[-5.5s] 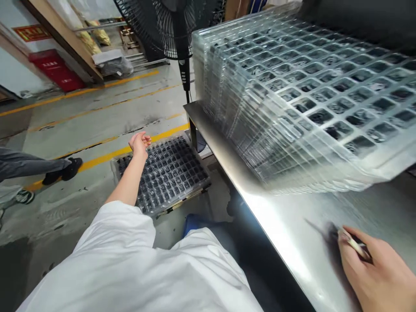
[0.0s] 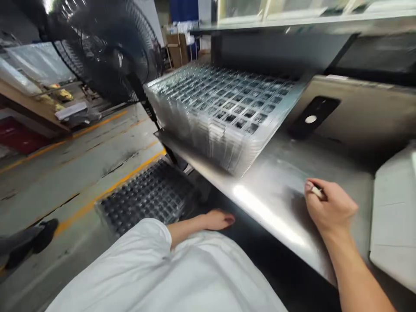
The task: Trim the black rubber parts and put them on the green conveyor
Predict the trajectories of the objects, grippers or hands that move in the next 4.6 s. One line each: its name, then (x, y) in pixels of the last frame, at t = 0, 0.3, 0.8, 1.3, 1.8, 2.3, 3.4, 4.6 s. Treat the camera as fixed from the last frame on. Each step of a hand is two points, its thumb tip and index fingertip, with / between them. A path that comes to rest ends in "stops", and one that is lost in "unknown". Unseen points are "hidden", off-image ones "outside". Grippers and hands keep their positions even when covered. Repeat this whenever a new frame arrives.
small trimming knife with pale wrapped handle: (317, 191) (311, 192) (311, 193) (317, 192) (317, 193) (351, 173) (318, 179) (323, 179)
small black rubber part: hidden hidden hidden hidden hidden (336, 162) (305, 166) (306, 170)
left hand: (231, 225)/(234, 227) (227, 231)/(228, 233) (229, 239)/(230, 241) (251, 246)/(253, 247) (275, 252)/(279, 255) (321, 166)/(317, 178) (309, 164)/(303, 168) (311, 168)/(310, 170)
right hand: (308, 187)/(305, 183) (301, 187)/(302, 182) (301, 187)/(301, 181) (310, 188)/(305, 184) (316, 188)/(309, 183) (340, 163)/(338, 162) (308, 172)/(305, 167) (311, 171)/(310, 171)

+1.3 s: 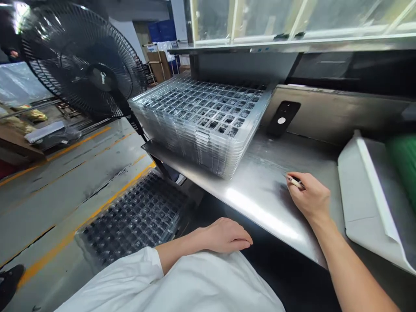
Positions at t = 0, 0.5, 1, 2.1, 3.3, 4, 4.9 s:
small trimming knife with pale wrapped handle: (296, 183) (296, 183) (318, 162) (295, 171) (298, 170) (304, 166) (292, 167)
small black rubber part: hidden hidden (305, 154) (283, 161) (284, 164) (283, 160) (282, 157)
left hand: (248, 245)/(251, 246) (270, 244)/(274, 248) (295, 159)/(294, 170) (286, 159)/(281, 163) (288, 162)/(288, 164) (286, 157)/(285, 160) (283, 154)/(284, 157)
right hand: (290, 180)/(286, 177) (295, 179)/(288, 176) (308, 155)/(307, 154) (286, 166)/(283, 162) (288, 165)/(287, 165) (297, 161)/(293, 168) (286, 163)/(290, 172)

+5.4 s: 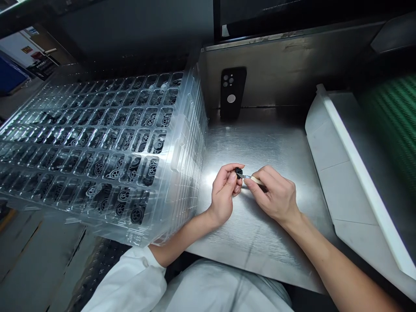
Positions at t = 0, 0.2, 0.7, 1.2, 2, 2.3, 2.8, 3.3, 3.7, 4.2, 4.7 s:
small trimming knife with pale wrapped handle: (255, 179) (255, 180) (257, 178) (258, 177) (256, 186) (252, 195) (247, 188) (263, 187) (260, 191) (264, 182) (264, 181)
small black rubber part: (239, 172) (238, 173) (238, 172) (238, 172) (240, 187) (235, 181) (236, 184) (246, 174) (242, 178) stops
left hand: (239, 173)/(242, 168) (238, 173)/(241, 168) (239, 172)/(242, 168) (239, 172)/(241, 167) (241, 171)/(249, 178) (230, 167)/(235, 178) (233, 169)/(239, 172) (241, 175)/(246, 175) (241, 173)/(250, 171) (244, 175)/(248, 172) (246, 176)/(252, 171)
right hand: (248, 178)/(255, 185) (247, 177)/(255, 185) (249, 176)/(256, 184) (251, 175)/(257, 183) (254, 183)/(247, 185) (247, 187)/(239, 187) (247, 185)/(237, 181) (249, 180)/(246, 177) (248, 182)/(244, 180) (250, 177)/(249, 174) (251, 176)/(249, 174)

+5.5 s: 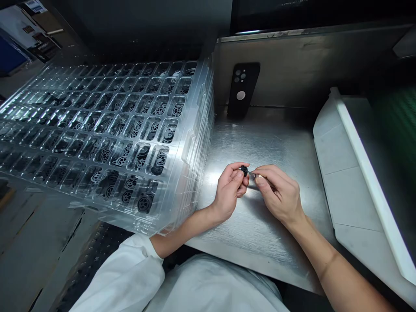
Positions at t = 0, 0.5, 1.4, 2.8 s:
right hand: (255, 177)/(251, 178) (253, 174)/(254, 181) (254, 174)/(256, 181) (258, 174)/(260, 182)

